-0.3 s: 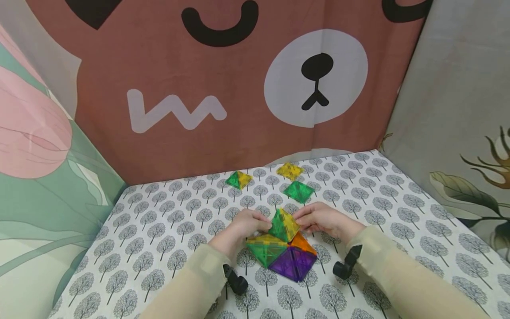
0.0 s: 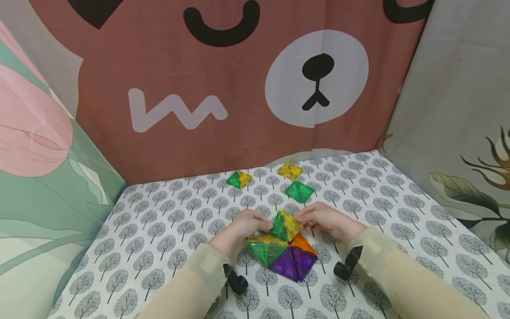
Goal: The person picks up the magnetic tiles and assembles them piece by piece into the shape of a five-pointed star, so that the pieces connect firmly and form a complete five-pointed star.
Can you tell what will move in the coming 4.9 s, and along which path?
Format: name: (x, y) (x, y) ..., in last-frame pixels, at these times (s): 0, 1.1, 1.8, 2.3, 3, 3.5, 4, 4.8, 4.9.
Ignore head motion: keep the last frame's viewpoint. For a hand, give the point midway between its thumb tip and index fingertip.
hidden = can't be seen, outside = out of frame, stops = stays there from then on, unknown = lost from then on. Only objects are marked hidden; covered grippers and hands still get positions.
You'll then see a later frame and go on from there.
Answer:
green and yellow magnetic tile piece: (285, 226) (282, 226) (281, 227) (271, 231) (268, 238) stops
green magnetic tile piece: (300, 191) (300, 191) (300, 191) (300, 191) (300, 191) (300, 191) (300, 191) (283, 199) (281, 201)
left hand: (274, 227) (272, 229) (271, 230) (263, 237) (262, 247) (250, 232) (247, 220) (253, 206) (254, 203)
right hand: (296, 220) (335, 251) (336, 243) (333, 218) (324, 211) (328, 202) (317, 186) (294, 196) (292, 198)

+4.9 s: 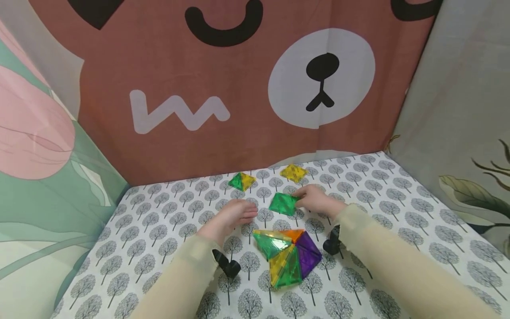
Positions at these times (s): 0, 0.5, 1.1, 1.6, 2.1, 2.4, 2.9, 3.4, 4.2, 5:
green magnetic tile piece: (284, 204) (277, 208) (276, 212) (276, 213) (278, 213) (279, 212) (283, 213) (288, 220) (288, 223) (288, 225)
left hand: (257, 206) (260, 205) (264, 210) (264, 211) (265, 211) (266, 211) (271, 214) (275, 220) (278, 224) (278, 224)
right hand: (295, 200) (292, 202) (291, 205) (291, 206) (291, 208) (293, 207) (298, 210) (302, 216) (302, 220) (301, 221)

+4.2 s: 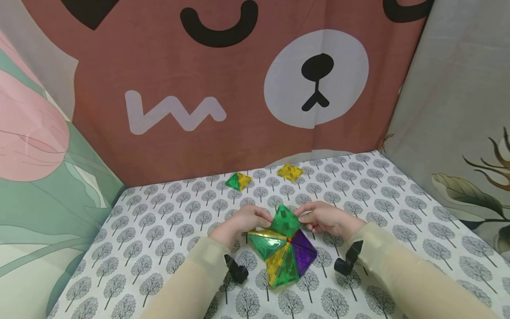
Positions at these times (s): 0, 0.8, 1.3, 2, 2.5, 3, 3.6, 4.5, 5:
multicolored magnetic tile assembly: (287, 254) (287, 254) (287, 254) (286, 255) (282, 251) (278, 247) (274, 249) stops
green and yellow magnetic tile piece: (267, 242) (267, 242) (267, 242) (266, 243) (263, 251) (265, 256) (268, 261) stops
green magnetic tile piece: (285, 222) (284, 224) (285, 223) (283, 223) (269, 226) (258, 234) (251, 242) stops
left hand: (274, 223) (275, 223) (274, 224) (272, 226) (259, 232) (248, 239) (238, 246) (223, 191) (224, 180)
right hand: (299, 218) (297, 220) (319, 239) (326, 258) (322, 234) (311, 217) (294, 207) (268, 186) (262, 175)

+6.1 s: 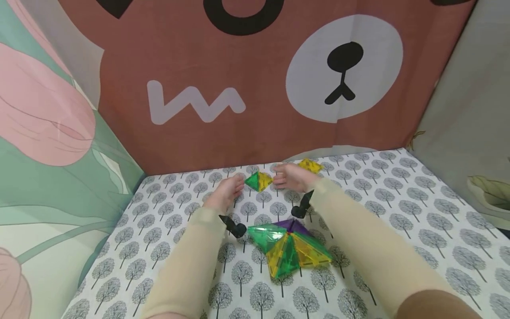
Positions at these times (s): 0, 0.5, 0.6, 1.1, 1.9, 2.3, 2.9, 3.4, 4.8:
green and yellow magnetic tile piece: (258, 182) (269, 199) (271, 201) (276, 206) (283, 212) (283, 214) (282, 215) stops
left hand: (244, 177) (257, 197) (260, 199) (265, 201) (271, 212) (271, 215) stops
right hand: (277, 168) (287, 191) (289, 195) (292, 200) (301, 209) (300, 210) (298, 212) (297, 212) (329, 276)

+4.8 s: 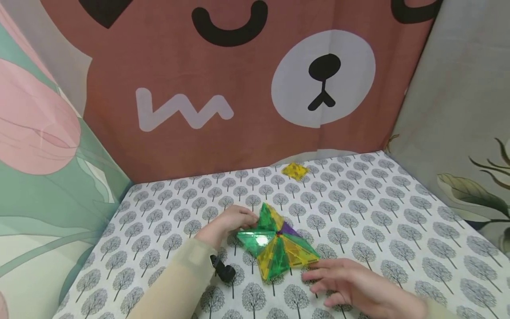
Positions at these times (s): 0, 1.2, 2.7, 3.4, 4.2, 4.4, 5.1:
green and yellow magnetic tile piece: (273, 259) (296, 250) stops
green magnetic tile piece: (256, 241) (270, 249) stops
green and yellow magnetic tile piece: (269, 219) (259, 228) stops
yellow magnetic tile piece: (295, 171) (295, 171) (292, 169) (274, 188) (270, 197) (269, 198) (271, 205)
left hand: (259, 220) (253, 234) (227, 198) (242, 193) (249, 191) (250, 192) (261, 202)
right hand: (318, 271) (326, 229) (305, 173) (289, 194) (288, 191) (288, 190) (284, 200)

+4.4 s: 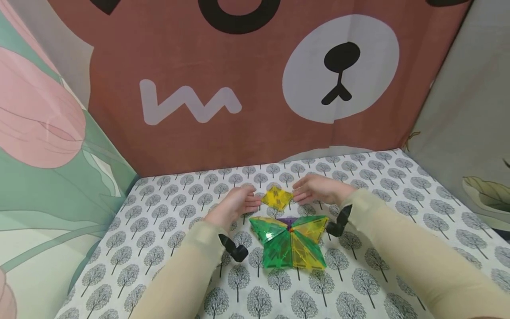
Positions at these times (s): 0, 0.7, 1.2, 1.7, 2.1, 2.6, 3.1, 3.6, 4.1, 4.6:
yellow magnetic tile piece: (277, 198) (279, 205) (284, 203) (286, 207) (286, 209) stops
left hand: (257, 190) (268, 202) (271, 199) (275, 207) (275, 209) stops
right hand: (297, 190) (292, 200) (297, 196) (298, 203) stops

